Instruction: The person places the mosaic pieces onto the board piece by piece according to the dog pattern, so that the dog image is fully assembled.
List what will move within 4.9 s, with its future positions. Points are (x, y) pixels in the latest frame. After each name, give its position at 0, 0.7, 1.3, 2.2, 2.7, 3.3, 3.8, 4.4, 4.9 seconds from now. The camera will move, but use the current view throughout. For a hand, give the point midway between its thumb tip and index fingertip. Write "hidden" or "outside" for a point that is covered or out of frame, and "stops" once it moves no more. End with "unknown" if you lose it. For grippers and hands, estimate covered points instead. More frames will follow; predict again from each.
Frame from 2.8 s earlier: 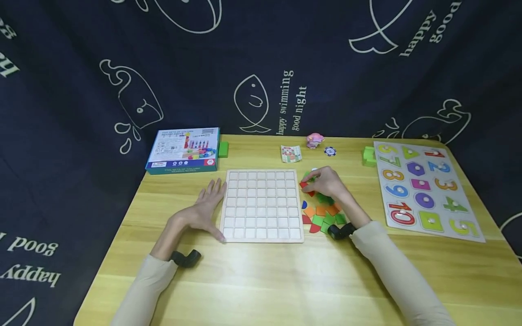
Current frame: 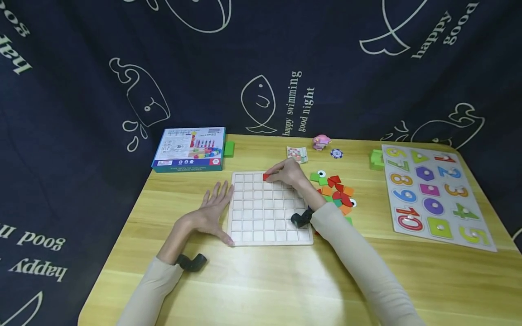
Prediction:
orange square tile: (327, 191) (327, 191) (324, 189) (258, 176) stops
right hand: (271, 177) (329, 183) (328, 190) (264, 177) (262, 178) (341, 178) (347, 175) (348, 178) (341, 173)

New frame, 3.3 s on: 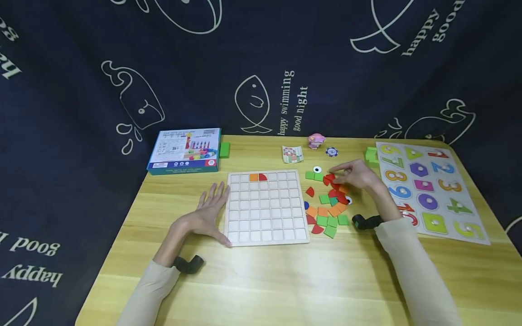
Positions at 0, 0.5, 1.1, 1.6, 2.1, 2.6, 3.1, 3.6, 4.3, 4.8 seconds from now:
red quarter-circle tile: (331, 177) (337, 173) (336, 176) (331, 169) (246, 176) stops
right hand: (336, 176) (342, 173) (343, 176) (335, 171) (253, 176) (250, 178) (288, 174) (312, 191) (310, 193) (314, 191)

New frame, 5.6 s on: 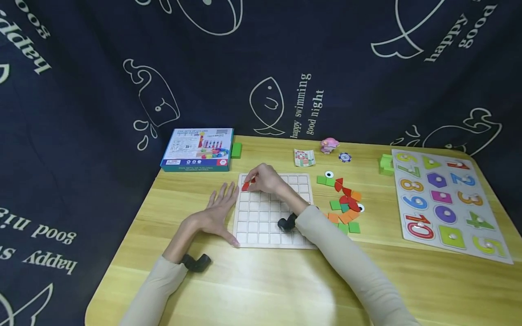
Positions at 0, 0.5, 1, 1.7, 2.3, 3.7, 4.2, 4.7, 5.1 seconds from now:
green square tile: (330, 182) (330, 182) (328, 182) (326, 183) (246, 195) stops
red quarter-circle tile: (338, 185) (338, 185) (338, 185) (338, 185) (338, 185) (338, 185) (339, 185) (330, 189) (326, 190)
right hand: (250, 187) (249, 188) (302, 178) (330, 185) (253, 200) (330, 190) (349, 187) (339, 189) (330, 192)

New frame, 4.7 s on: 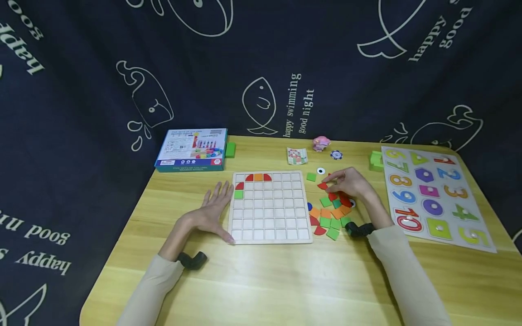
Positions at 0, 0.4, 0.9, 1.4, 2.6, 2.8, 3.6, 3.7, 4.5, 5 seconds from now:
red quarter-circle tile: (322, 186) (318, 186) (313, 191) (312, 185) (237, 203) stops
white eye tile: (321, 170) (321, 170) (321, 170) (321, 170) (321, 170) (321, 170) (321, 171) (320, 171) (304, 171) (252, 185)
right hand: (330, 186) (322, 188) (315, 190) (313, 187) (239, 204) (243, 201) (326, 172) (325, 173) (307, 172) (254, 187)

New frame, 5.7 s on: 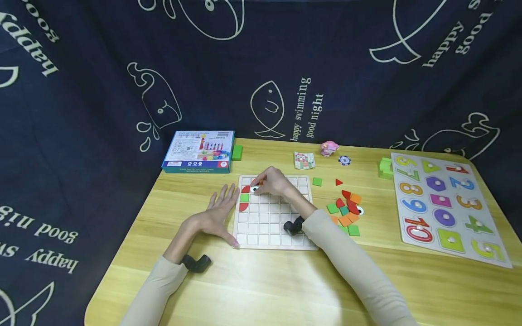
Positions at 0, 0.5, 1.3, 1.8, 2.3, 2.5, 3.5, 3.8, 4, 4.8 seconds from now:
small red triangle tile: (338, 182) (338, 182) (337, 180) (299, 181) (265, 189) stops
red quarter-circle tile: (346, 194) (346, 194) (346, 194) (346, 194) (346, 194) (346, 194) (346, 192) (339, 188) (336, 189) (334, 186)
right hand: (257, 190) (291, 180) (340, 181) (302, 184) (268, 191) (269, 191) (351, 192) (347, 192) (344, 188) (337, 187)

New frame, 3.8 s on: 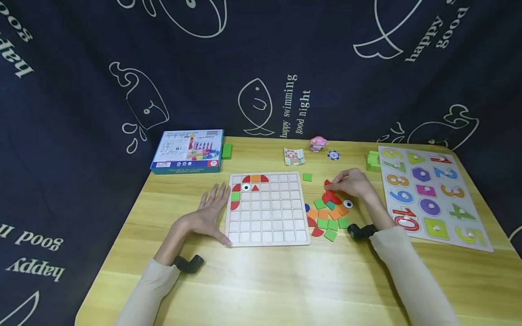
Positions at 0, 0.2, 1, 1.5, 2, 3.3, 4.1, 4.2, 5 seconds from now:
red quarter-circle tile: (328, 184) (325, 184) (323, 182) (247, 196) stops
red quarter-circle tile: (329, 195) (329, 195) (329, 195) (329, 195) (329, 195) (325, 194) (324, 194) (323, 194) (308, 185)
right hand: (336, 187) (333, 183) (326, 183) (252, 197) (251, 198) (329, 194) (331, 195) (331, 196) (312, 189)

